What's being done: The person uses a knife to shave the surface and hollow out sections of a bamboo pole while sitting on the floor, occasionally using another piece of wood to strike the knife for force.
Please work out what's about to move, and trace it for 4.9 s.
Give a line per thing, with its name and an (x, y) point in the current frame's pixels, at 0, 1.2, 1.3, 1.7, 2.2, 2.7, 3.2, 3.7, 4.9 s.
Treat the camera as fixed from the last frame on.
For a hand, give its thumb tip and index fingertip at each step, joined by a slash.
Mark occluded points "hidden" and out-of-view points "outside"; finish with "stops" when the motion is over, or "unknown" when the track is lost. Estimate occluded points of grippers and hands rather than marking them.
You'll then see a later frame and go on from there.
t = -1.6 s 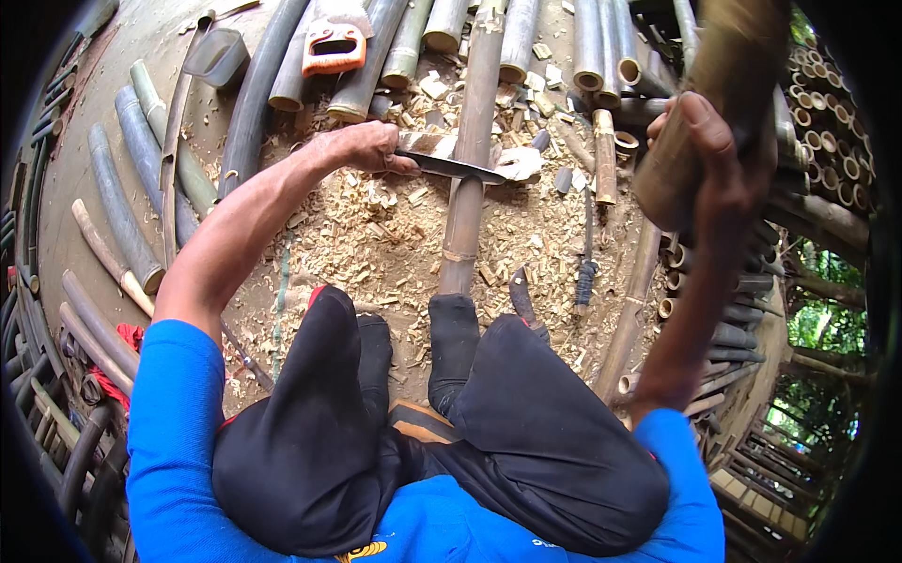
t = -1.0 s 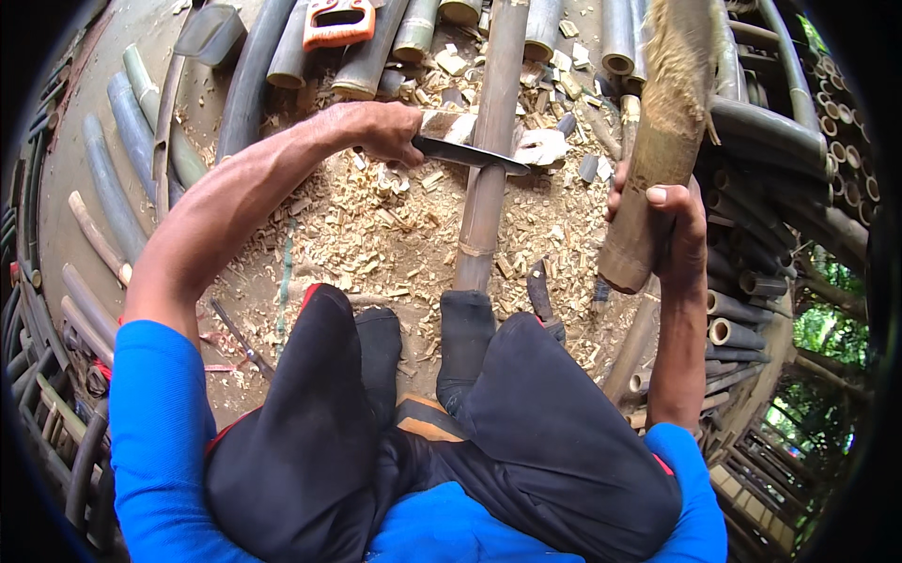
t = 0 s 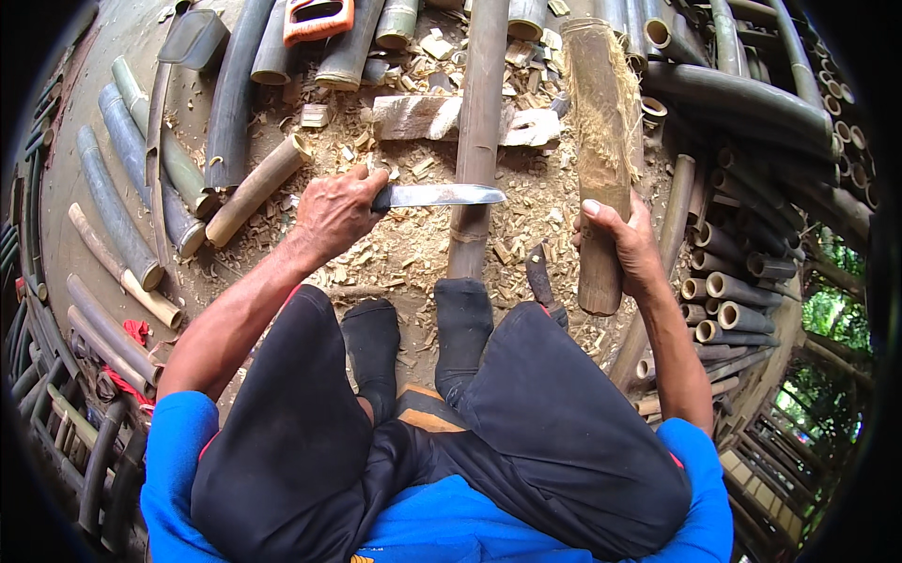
long knife with dark handle: (420, 196) (424, 188) (415, 186) (414, 185) (412, 179) (419, 172) (426, 170) (442, 120) (434, 128)
frayed wooden club: (603, 162) (513, 286) (508, 211) (482, 329) (485, 229) (513, 191) (546, 100) (629, 125) (688, 63)
left hand: (380, 209)/(374, 185) (372, 180)/(370, 180) (367, 178)/(365, 178) (363, 177)/(360, 179) (362, 176)/(359, 175) (372, 163)/(368, 165) (396, 186)/(386, 157) (415, 122)/(383, 125) (418, 137)/(377, 133)
right hand: (591, 201)/(594, 186) (554, 213)/(551, 198) (557, 200)/(561, 185) (532, 266)/(529, 250) (537, 214)/(540, 201) (566, 179)/(566, 162) (599, 183)/(627, 128) (621, 168)/(625, 134) (635, 113)/(658, 62)

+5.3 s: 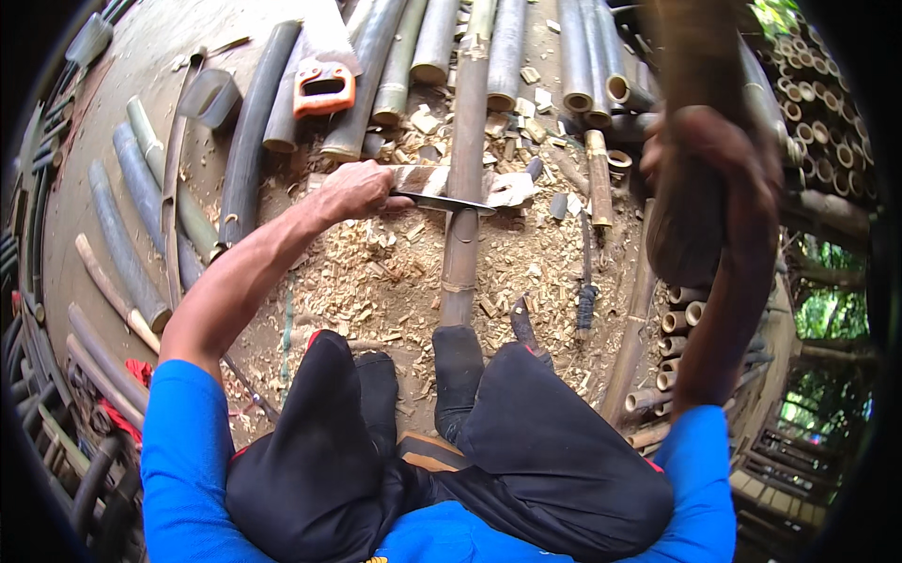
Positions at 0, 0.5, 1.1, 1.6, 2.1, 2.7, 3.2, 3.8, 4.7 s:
long knife with dark handle: (426, 200) (440, 198) (418, 205) (423, 234) (397, 207) (363, 172) (415, 286) stops
frayed wooden club: (700, 120) (667, 134) (571, 236) (579, 235) (591, 233) (584, 243) (572, 231) (466, 272) (474, 352)
left hand: (413, 206)/(378, 197) (420, 208)/(398, 189) (400, 214)/(387, 204) (401, 251)/(380, 245) (464, 156)/(446, 161) (355, 221)/(353, 225) (388, 297)/(374, 283) (377, 288)/(371, 279) (372, 288)/(369, 285)
right hand: (614, 163)/(619, 111) (552, 225)/(570, 182) (568, 259)/(596, 244) (566, 268)/(596, 245) (583, 267)/(611, 241) (570, 267)/(592, 251) (562, 263)/(567, 245) (533, 315)/(534, 272) (531, 345)/(514, 307)

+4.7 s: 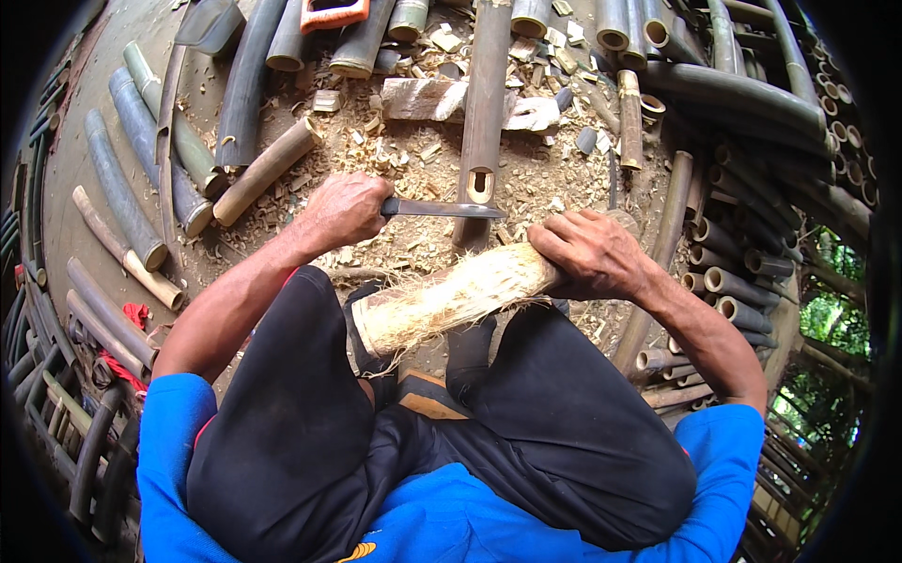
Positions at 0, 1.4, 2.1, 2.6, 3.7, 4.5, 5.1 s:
long knife with dark handle: (423, 208) (420, 202) (417, 200) (416, 199) hidden (432, 153) (420, 161)
frayed wooden club: (486, 284) (511, 216) (470, 299) (503, 219) (489, 173) (578, 137) (602, 111)
left hand: (375, 212)/(372, 208) (377, 202)/(373, 203) (372, 202)/(369, 203) (375, 198)/(372, 197) (393, 197)/(389, 179) (424, 162)/(379, 161) (412, 172)/(368, 165)
right hand: (549, 281)/(533, 236) (547, 220)/(546, 204) (524, 241)/(523, 225) (543, 220)/(544, 202) (558, 205)/(563, 155) (564, 204)/(585, 152) (563, 189)/(594, 128)

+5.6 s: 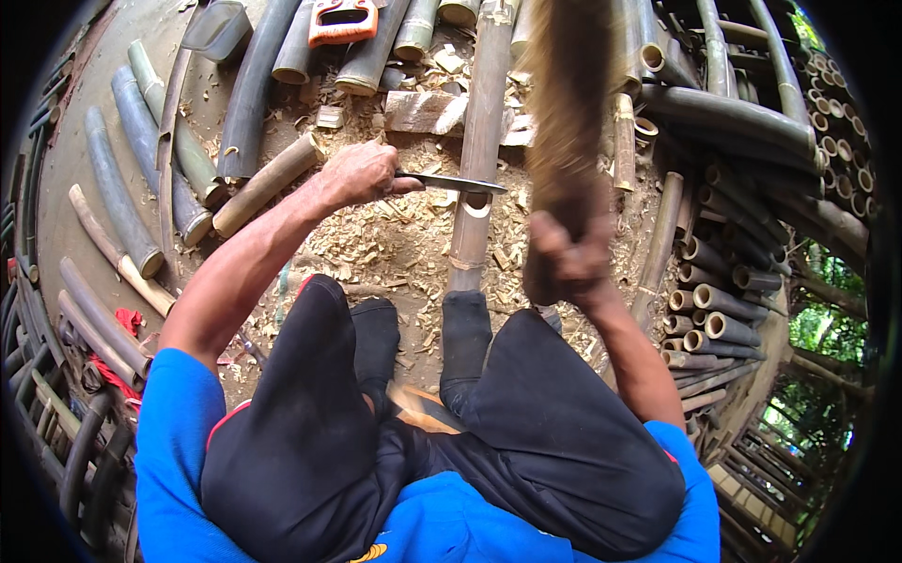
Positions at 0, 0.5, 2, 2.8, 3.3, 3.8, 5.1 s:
long knife with dark handle: (434, 182) (414, 216) (416, 202) (286, 222) (283, 229) stops
frayed wooden club: (568, 141) (541, 154) (506, 228) (573, 134) (577, 127) stops
left hand: (416, 190)/(375, 182) (388, 232)/(378, 211) (377, 199)/(373, 200) (271, 268)/(250, 238) (237, 257)/(237, 244) (233, 286)/(233, 244) (554, 300)/(619, 267)
right hand: (535, 222)/(555, 172) (542, 222)/(567, 161) (551, 222)/(536, 191) (541, 209)/(549, 203) (554, 190)/(550, 187) (539, 285)/(516, 290) (521, 254)/(527, 224)

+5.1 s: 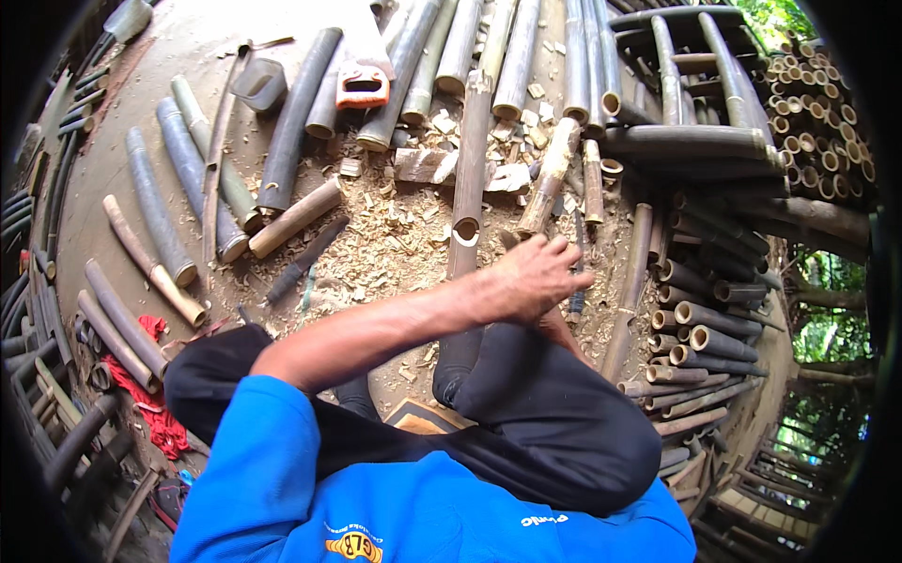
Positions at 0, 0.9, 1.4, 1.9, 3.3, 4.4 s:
short wide carving knife: hidden hidden hidden (438, 273) (441, 252) (453, 290)
left hand: (529, 304)/(580, 272) (505, 220)/(486, 168) (510, 280)/(535, 218) (395, 305)/(387, 283) (408, 281)/(395, 265) (438, 326)/(421, 321)
right hand: (504, 277)/(510, 254) (493, 220)/(493, 211) (499, 281)/(496, 268) (458, 255)/(435, 267) (455, 243)/(441, 244) (458, 260)/(453, 274)

